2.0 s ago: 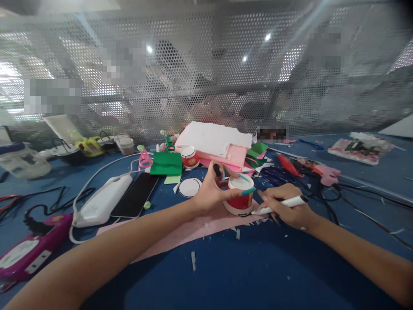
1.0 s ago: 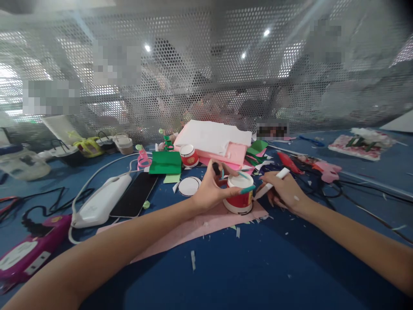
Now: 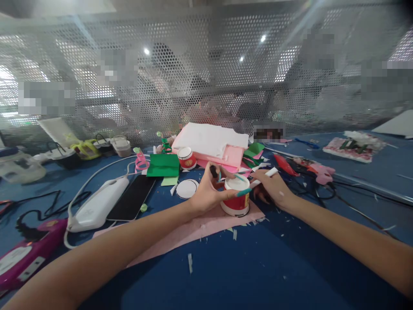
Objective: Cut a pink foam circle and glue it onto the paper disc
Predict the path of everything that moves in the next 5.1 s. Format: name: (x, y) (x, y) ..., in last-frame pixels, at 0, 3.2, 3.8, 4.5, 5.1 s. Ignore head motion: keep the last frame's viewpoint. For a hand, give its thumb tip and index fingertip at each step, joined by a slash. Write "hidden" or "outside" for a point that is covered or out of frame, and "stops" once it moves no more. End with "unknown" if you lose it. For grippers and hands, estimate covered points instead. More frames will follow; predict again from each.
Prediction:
white marker pen: (262, 179) (239, 164) (265, 183) (276, 195) (270, 234)
right hand: (248, 175)/(252, 181) (228, 175)/(234, 177) (253, 178)/(260, 187) (261, 186)/(271, 200) (252, 233)/(248, 227)

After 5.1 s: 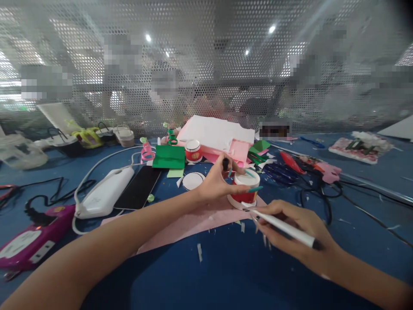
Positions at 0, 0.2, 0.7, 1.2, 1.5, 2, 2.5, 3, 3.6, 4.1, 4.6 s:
red and white paper cup: (245, 188) (243, 190) (240, 190) (241, 189) (241, 190) (241, 191) (240, 191) (240, 188) (238, 192) (240, 192) (239, 188)
white marker pen: (283, 226) (263, 240) (221, 221) (217, 216) (226, 230) (270, 246) (263, 249) (224, 218) (237, 240) (283, 232) hidden
left hand: (252, 190)/(230, 170) (250, 193)/(229, 171) (249, 195)/(228, 172) (248, 195)/(228, 172) (249, 195)/(229, 172) (250, 194)/(228, 171) (251, 193)/(229, 172) (249, 195)/(227, 172) (249, 195)/(228, 173) (250, 194)/(229, 172) (246, 180)/(222, 165)
right hand: (264, 225)/(259, 219) (257, 234)/(237, 222) (229, 216)/(220, 210) (226, 211)/(219, 209) (233, 223)/(224, 218) (267, 239)/(246, 228) (260, 238)/(241, 229) (229, 214)/(222, 213) (243, 234)/(226, 224) (275, 228)/(257, 224) unknown

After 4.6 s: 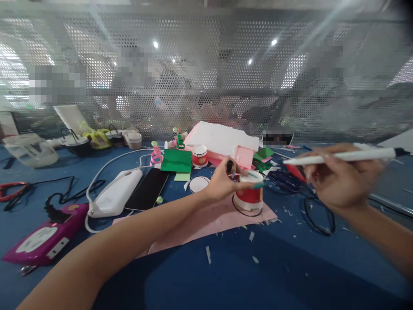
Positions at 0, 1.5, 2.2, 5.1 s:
red and white paper cup: (250, 193) (237, 170) (238, 171) hidden
white marker pen: hidden (261, 175) (253, 188) (269, 193)
black marker cap: (229, 166) hidden (231, 185) (254, 183)
long pink foam strip: (197, 226) (197, 226) (197, 226) (190, 195)
blue-handled scissors: (285, 182) (285, 182) (285, 182) (299, 160)
left hand: (257, 185)/(233, 170) (236, 180)/(235, 180) (237, 192)/(246, 175) (221, 159)/(227, 144)

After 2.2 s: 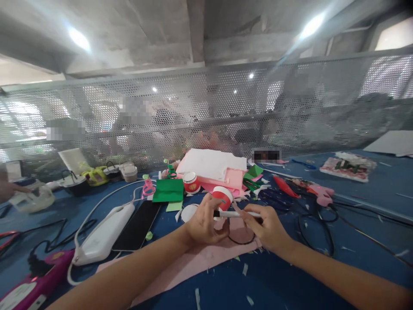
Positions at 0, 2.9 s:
white marker pen: (239, 214) (262, 216)
black marker cap: (217, 214) (239, 209)
long pink foam strip: (188, 263) (174, 229)
blue-handled scissors: (274, 200) (280, 180)
left hand: (225, 220)/(227, 202) (205, 187)/(210, 173)
right hand: (238, 213)/(245, 225) (272, 171)/(275, 169)

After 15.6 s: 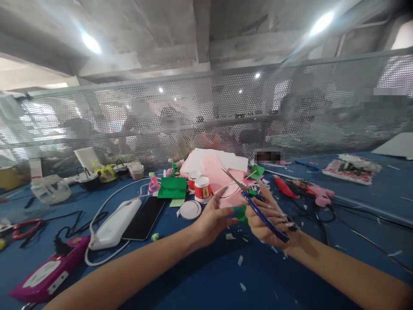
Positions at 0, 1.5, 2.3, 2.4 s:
pink foam piece with drawn circle: (230, 194) (204, 185) stops
left hand: (239, 212)/(229, 188) (206, 191)/(202, 182) (210, 196)/(203, 185) (212, 197)/(204, 186)
right hand: (256, 188)/(266, 206) (245, 199)/(251, 197) (246, 201)/(249, 199) (245, 203)/(250, 201)

